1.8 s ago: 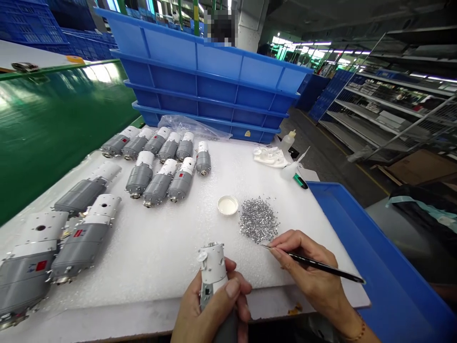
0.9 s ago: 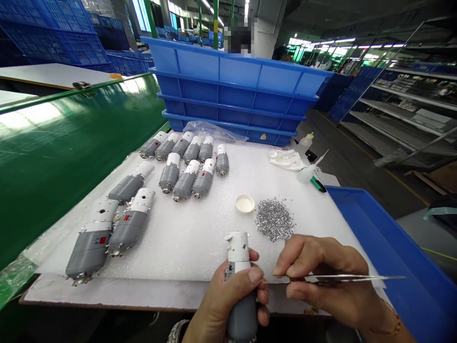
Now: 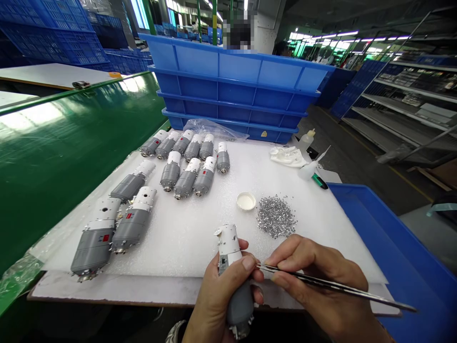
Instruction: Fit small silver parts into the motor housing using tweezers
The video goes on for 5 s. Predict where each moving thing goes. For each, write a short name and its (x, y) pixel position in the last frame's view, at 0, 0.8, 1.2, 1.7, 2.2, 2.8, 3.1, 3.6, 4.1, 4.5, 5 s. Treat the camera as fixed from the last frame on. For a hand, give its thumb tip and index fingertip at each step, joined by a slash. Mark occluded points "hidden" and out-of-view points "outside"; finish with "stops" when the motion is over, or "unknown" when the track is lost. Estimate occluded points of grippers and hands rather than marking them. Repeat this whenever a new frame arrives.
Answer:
grey and white motor housing: (235, 279) (230, 281) (228, 280) (222, 287) (230, 290) (230, 289) (230, 291) (225, 280) (217, 277) (218, 271) (220, 279)
metal tweezers: (334, 286) (297, 207) (268, 199) (309, 217) (308, 305) (304, 310) (303, 311) (301, 314) (295, 324) (294, 331) (323, 336)
left hand: (252, 251)/(246, 246) (229, 246)/(240, 245) (226, 244)/(234, 251) (216, 251)/(239, 249) (236, 263)/(235, 264) (240, 265)/(233, 267) (241, 265)/(234, 270) (233, 266)/(228, 264) (224, 263)/(213, 258) (225, 258)/(214, 261) (225, 254)/(231, 272)
right hand: (274, 274)/(284, 282) (258, 205)/(269, 217) (246, 200)/(254, 209) (257, 206)/(266, 219) (258, 259)/(263, 286) (258, 261)/(262, 291) (257, 261)/(260, 291) (257, 264)/(260, 296) (256, 272)/(260, 310) (255, 274)/(259, 312) (266, 279)/(276, 302)

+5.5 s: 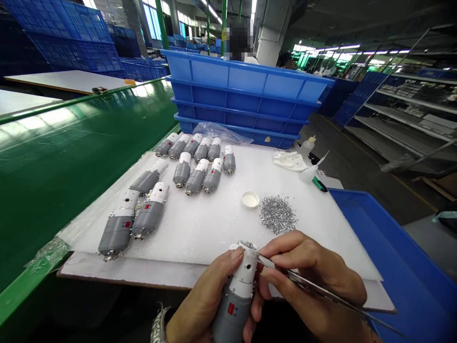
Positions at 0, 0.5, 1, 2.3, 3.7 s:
grey and white motor housing: (237, 293) (239, 292) (242, 293) (245, 293) (248, 298)
metal tweezers: (325, 293) (312, 284) (313, 261) (315, 265) (323, 276)
left hand: (245, 246)/(265, 294) (249, 248)/(268, 296) (250, 247)/(273, 294) (244, 238)/(271, 284) (244, 240)/(277, 289)
right hand: (269, 270)/(277, 273) (266, 265)/(269, 277) (266, 258)/(274, 267) (269, 262)/(279, 269) (273, 264)/(282, 270)

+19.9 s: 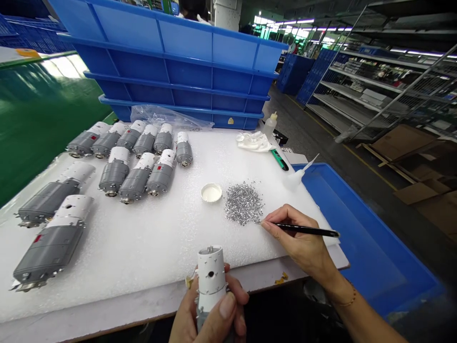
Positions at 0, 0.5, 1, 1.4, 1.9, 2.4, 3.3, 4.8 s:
grey and white motor housing: hidden hidden (212, 297) (211, 299) (209, 284) (202, 280) (199, 290) (190, 285)
metal tweezers: (300, 229) (301, 228) (299, 228) (296, 223) (299, 278) (293, 307) (293, 294) (285, 311)
right hand: (262, 222)/(269, 228) (264, 222)/(270, 227) (262, 221)/(268, 228) (261, 219)/(268, 227) (248, 271)/(257, 278) (240, 280)/(242, 292) (234, 276)/(238, 288) (238, 282)/(239, 305)

